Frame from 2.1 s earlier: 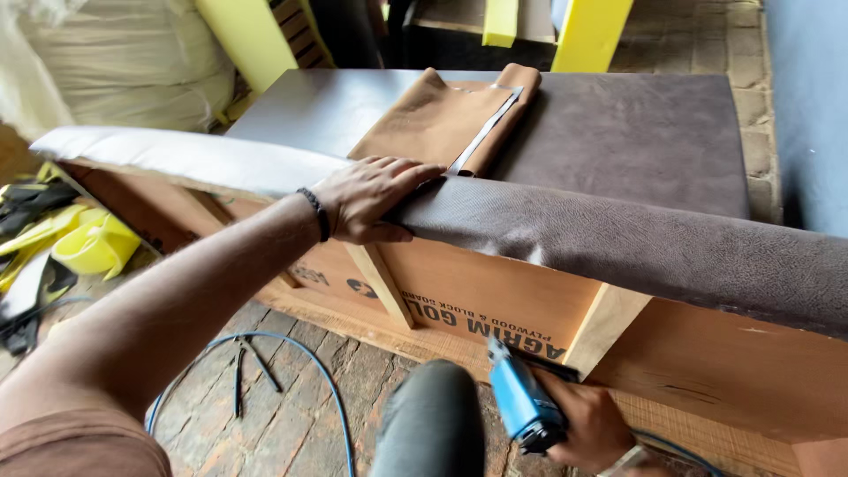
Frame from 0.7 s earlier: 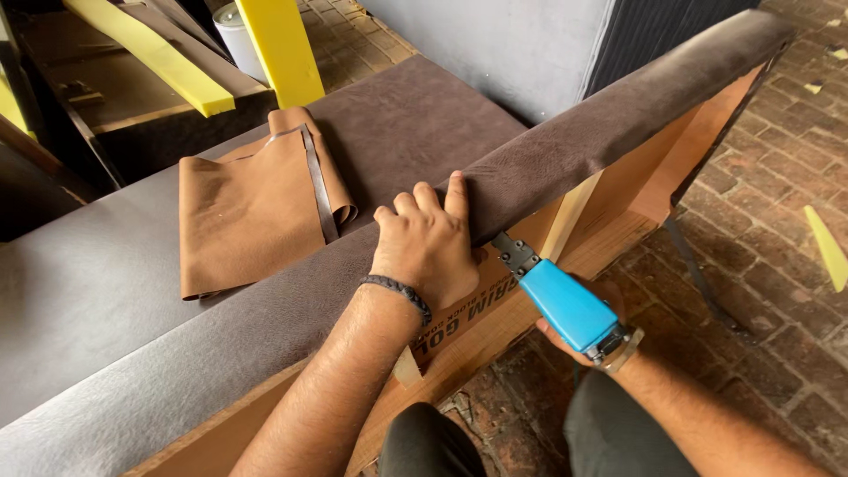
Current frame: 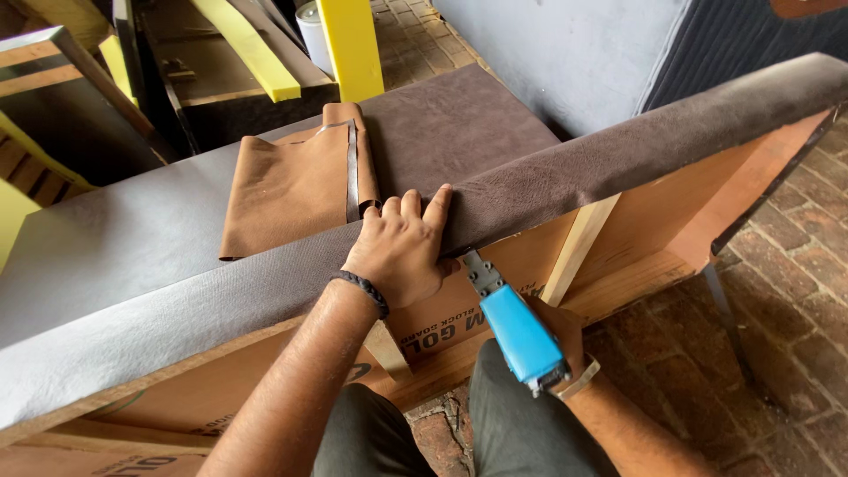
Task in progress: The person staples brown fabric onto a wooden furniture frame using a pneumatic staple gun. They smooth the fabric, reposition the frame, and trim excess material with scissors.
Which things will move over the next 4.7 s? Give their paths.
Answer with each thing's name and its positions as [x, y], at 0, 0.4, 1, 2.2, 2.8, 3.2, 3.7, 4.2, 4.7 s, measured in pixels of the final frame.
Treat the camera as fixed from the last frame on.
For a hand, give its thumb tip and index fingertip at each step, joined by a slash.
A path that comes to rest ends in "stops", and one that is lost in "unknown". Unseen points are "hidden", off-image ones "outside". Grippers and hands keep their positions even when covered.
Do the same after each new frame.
blue pneumatic staple gun: [519, 331] [605, 307] [651, 236] [632, 275] [630, 263] [611, 273] [599, 278] [591, 285] [577, 289]
dark brown upholstery fabric: [331, 265] [328, 274] [393, 286] [430, 259] [432, 257] [430, 261] [440, 251] [367, 248] [359, 251]
left hand: [449, 264]/[437, 184] [459, 284]/[418, 199] [506, 182]/[523, 186] [532, 223]/[575, 184] [530, 225]/[576, 180] [523, 232]/[574, 181] [519, 246]/[569, 174] [501, 235]/[514, 183] [485, 247]/[517, 190]
right hand: [506, 327]/[506, 309] [580, 320]/[581, 324] [576, 231]/[598, 239] [602, 292]/[609, 292] [601, 281]/[607, 272] [582, 291]/[588, 281] [569, 299]/[577, 293] [559, 301]/[562, 296] [542, 305]/[545, 283]

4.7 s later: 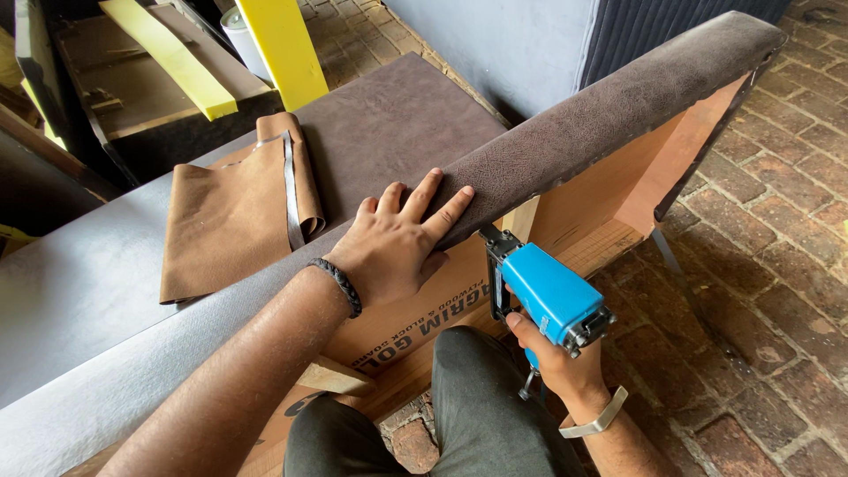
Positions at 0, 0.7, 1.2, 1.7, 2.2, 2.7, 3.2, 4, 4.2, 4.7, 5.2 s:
blue pneumatic staple gun: [549, 294] [522, 302] [505, 312] [469, 333] [576, 286] [622, 240] [595, 253] [446, 330] [379, 391] [291, 458] [298, 439]
dark brown upholstery fabric: [285, 285] [275, 284] [315, 297] stops
left hand: [438, 260]/[467, 189] [431, 272]/[468, 189] [426, 256]/[436, 175] [389, 200]/[381, 194] [385, 205]/[380, 200] [375, 221]/[366, 210] [377, 220]/[363, 207] [259, 232]/[248, 252] [236, 227]/[223, 252] [233, 226]/[222, 256] [101, 261]/[103, 294]
right hand: [511, 318]/[513, 291] [493, 331]/[494, 314] [474, 337]/[488, 349] [447, 351]/[460, 367] [539, 306]/[547, 307] [593, 264]/[600, 255] [568, 278]/[573, 276] [470, 346]/[456, 322] [422, 376]/[380, 372] [310, 453]/[273, 458] [327, 448]/[291, 437]

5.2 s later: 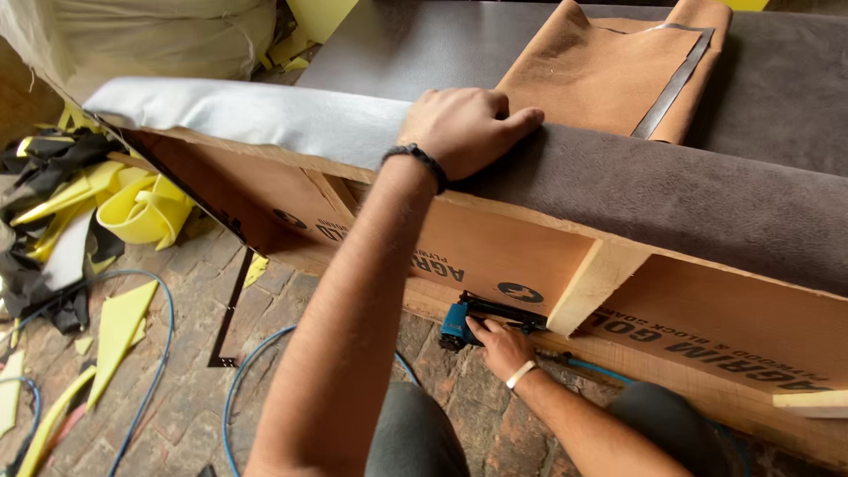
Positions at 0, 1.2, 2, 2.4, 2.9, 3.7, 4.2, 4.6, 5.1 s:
blue pneumatic staple gun: [470, 322] [489, 325] [425, 335] [425, 335] [425, 335] [425, 335] [425, 335] [425, 335] [499, 329]
dark brown upholstery fabric: [556, 172] [556, 172] [556, 172] [556, 172] [530, 182] [523, 197] [478, 214] [532, 194] [537, 186]
left hand: [534, 114]/[496, 135] [429, 96]/[422, 91] [436, 142]/[416, 133] [440, 177]/[426, 146] [424, 188]/[432, 180] [449, 254]/[446, 207] [488, 165]/[491, 166] [480, 216]/[528, 159] [479, 212]/[526, 141]
right hand: [484, 349]/[469, 316] [504, 366]/[490, 320] [476, 327]/[488, 307] [516, 239]/[491, 240] [509, 208]/[504, 203] [455, 272]/[500, 251] [454, 262]/[476, 261] [485, 219]/[484, 237] [513, 348]/[508, 314]

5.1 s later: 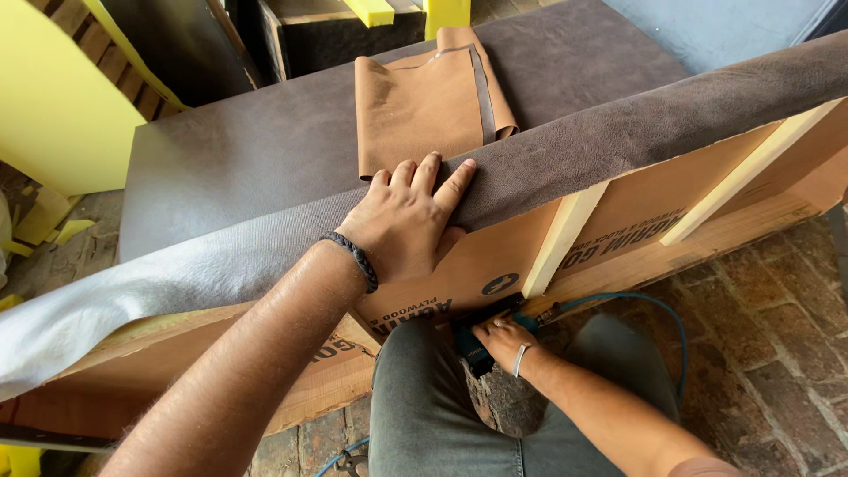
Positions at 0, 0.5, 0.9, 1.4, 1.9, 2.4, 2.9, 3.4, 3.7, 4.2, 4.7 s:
blue pneumatic staple gun: [477, 339] [491, 333] [524, 312] [564, 313] [699, 295] [710, 275] [707, 291] [719, 285] [750, 296] [743, 285] [671, 296]
dark brown upholstery fabric: [470, 192] [474, 190] [480, 187] [477, 190] [498, 244] [498, 244] [498, 244] [490, 249] [496, 247] [490, 243] [483, 241]
left hand: [458, 230]/[461, 156] [444, 240]/[461, 155] [438, 245]/[464, 159] [436, 248]/[458, 160] [468, 206]/[467, 212] [598, 177]/[613, 178] [619, 197]/[633, 150] [609, 228]/[681, 168] [599, 225]/[681, 172] [598, 228]/[681, 168] [580, 239]/[676, 162]
right hand: [498, 347]/[474, 323] [510, 358]/[495, 316] [504, 320]/[509, 316] [528, 309]/[528, 306] [650, 296]/[670, 279] [626, 259]/[677, 265] [607, 262]/[656, 267] [648, 290]/[664, 278] [694, 307]/[699, 307] [695, 305]/[698, 277] [630, 313]/[636, 303]

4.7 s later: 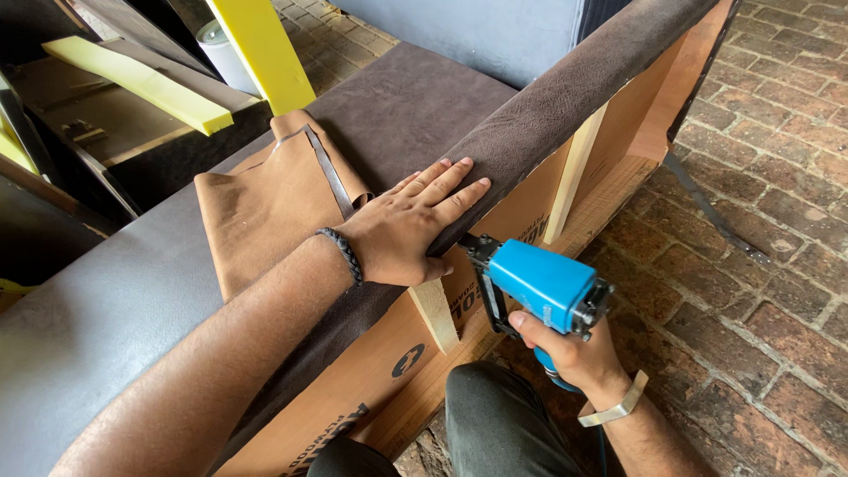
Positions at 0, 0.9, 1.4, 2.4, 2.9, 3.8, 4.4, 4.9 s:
blue pneumatic staple gun: [538, 286] [526, 288] [507, 313] [464, 333] [458, 353] [405, 394] [324, 475] outside
dark brown upholstery fabric: [358, 311] [304, 313] [309, 343] [339, 282] [348, 280] [268, 290] stops
left hand: [444, 269]/[484, 176] [406, 284]/[423, 215] [404, 289]/[427, 214] [357, 330]/[370, 245] [351, 350]/[379, 236] [240, 304]/[231, 307] [183, 326]/[177, 324] [166, 332]/[166, 327]
right hand: [515, 316]/[518, 304] [506, 319]/[511, 306] [488, 345]/[492, 322] [451, 364]/[464, 365] [439, 375]/[448, 379] [437, 388]/[403, 368] [357, 461]/[325, 454] outside

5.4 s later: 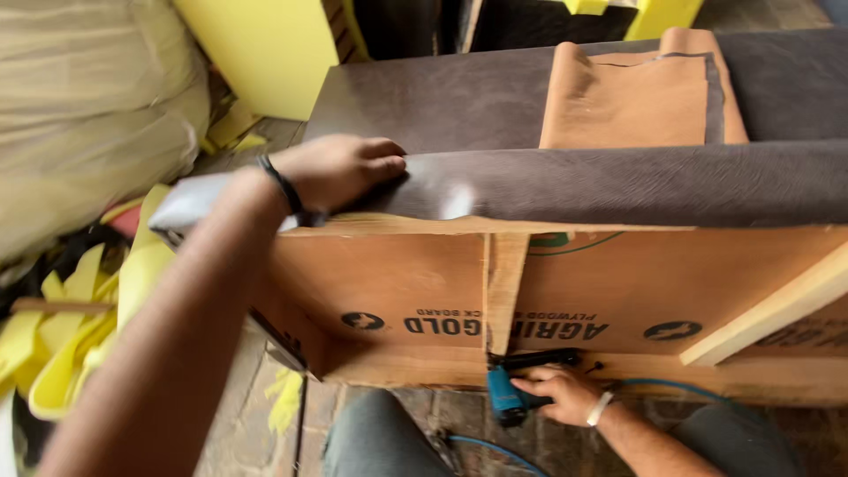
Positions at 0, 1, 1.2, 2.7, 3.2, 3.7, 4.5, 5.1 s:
blue pneumatic staple gun: [514, 387] [488, 382] [492, 393] outside outside outside [512, 394] [520, 422]
dark brown upholstery fabric: [623, 186] [623, 186] [623, 186] [652, 217] [622, 226] [612, 208] [627, 195] [639, 186]
left hand: [432, 159]/[424, 167] [466, 160]/[452, 170] [476, 186]/[461, 188] [492, 267]/[496, 247] [512, 189]/[485, 212] [512, 269]/[524, 198] unknown
right hand: [539, 413]/[509, 378] [524, 402]/[490, 377] [514, 417]/[485, 382] [536, 264]/[538, 256] [524, 301]/[535, 294] [524, 296]/[532, 297] [533, 438]/[528, 402] [545, 440]/[539, 407]

